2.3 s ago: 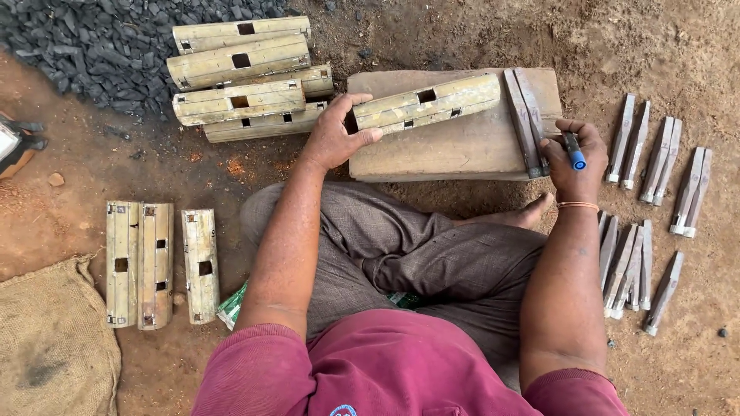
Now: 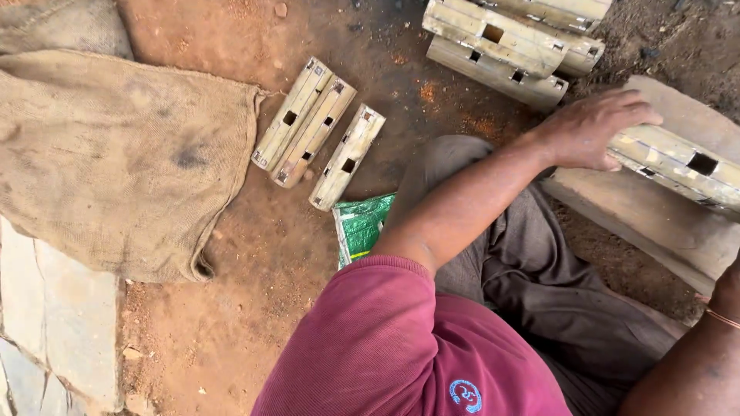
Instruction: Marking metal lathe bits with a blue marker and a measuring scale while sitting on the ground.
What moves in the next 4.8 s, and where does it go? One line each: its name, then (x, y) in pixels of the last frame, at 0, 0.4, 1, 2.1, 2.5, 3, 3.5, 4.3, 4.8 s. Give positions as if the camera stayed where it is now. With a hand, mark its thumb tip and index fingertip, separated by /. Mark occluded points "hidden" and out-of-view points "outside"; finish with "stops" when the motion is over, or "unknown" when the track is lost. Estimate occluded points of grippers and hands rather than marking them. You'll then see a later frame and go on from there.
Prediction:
yellowish metal tube with square holes: (688, 168) (702, 182) (664, 185) stops
left hand: (614, 168)/(659, 120) (623, 175)/(666, 126) (592, 185)/(630, 138) stops
right hand: outside/(711, 263) outside (727, 236)/outside (728, 233)/outside (732, 231)/outside (729, 231)/outside (721, 230)/outside (724, 232)/outside (724, 237)/outside

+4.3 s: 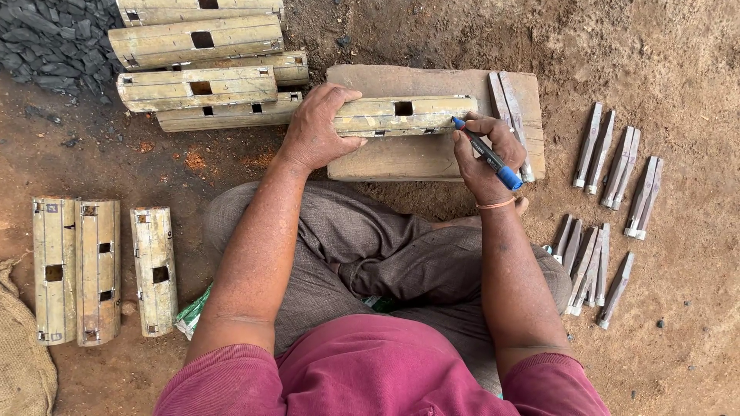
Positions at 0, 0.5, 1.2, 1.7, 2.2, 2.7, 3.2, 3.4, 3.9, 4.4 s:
yellowish metal tube with square holes: (405, 116) (404, 117) (403, 116) (402, 115) (411, 102) (396, 112) (407, 100) (411, 109) (418, 118) (409, 118)
blue marker: (488, 154) (489, 159) (487, 157) (506, 156) outside (586, 312) (574, 252) (587, 254) (596, 219) (389, 149)
flexible measuring tape: hidden hidden hidden hidden (588, 300) (588, 300) (542, 324) (537, 323) (595, 182) (471, 178)
left hand: (365, 146)/(358, 95) (364, 146)/(358, 95) (362, 146)/(356, 95) (361, 144)/(355, 93) (369, 133)/(368, 82) (351, 145)/(349, 107) (351, 132)/(353, 83) (354, 136)/(358, 89) (358, 139)/(363, 92) (361, 141)/(361, 105)
right hand: (457, 130)/(471, 127) (460, 134)/(471, 131) (459, 133)/(471, 130) (478, 123)/(488, 122) outside (577, 293)/(600, 290) (555, 258)/(561, 248) (573, 256)/(570, 248) (611, 171)/(619, 173) (381, 127)/(374, 121)

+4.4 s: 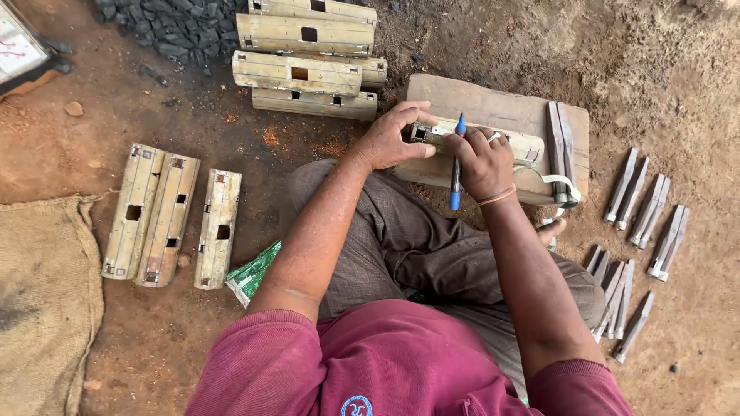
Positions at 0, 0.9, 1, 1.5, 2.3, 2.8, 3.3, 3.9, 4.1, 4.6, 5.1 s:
yellowish metal tube with square holes: (476, 139) (476, 152) (474, 150) (476, 148) (486, 151) (489, 153) (488, 149) (481, 140) (483, 139) (478, 138) (485, 143)
blue marker: (458, 162) (456, 162) (453, 157) (460, 142) (472, 153) (464, 157) (461, 155) (547, 179) (581, 183) (573, 176) (571, 179)
flexible measuring tape: (553, 181) (527, 202) (525, 202) (533, 207) (538, 192) (536, 192) (538, 188) (517, 155) (522, 151) (528, 151) (519, 155)
left hand: (430, 154)/(434, 123) (427, 152)/(428, 133) (424, 149)/(426, 132) (430, 151)/(430, 133) (415, 140)/(421, 137) (424, 145)/(427, 144) (427, 151)/(424, 147) (424, 144)/(422, 144) (423, 142)/(421, 141) (419, 142)/(416, 140) (424, 146)/(420, 140)
right hand: (452, 143)/(448, 136) (439, 155)/(444, 137) (438, 154)/(441, 134) (440, 135)/(444, 127) (445, 146)/(453, 135) (444, 142)/(451, 134) (439, 143)/(448, 132) (522, 166)/(526, 153) (559, 166)/(571, 158) (558, 159)/(570, 148) (550, 165)/(561, 156)

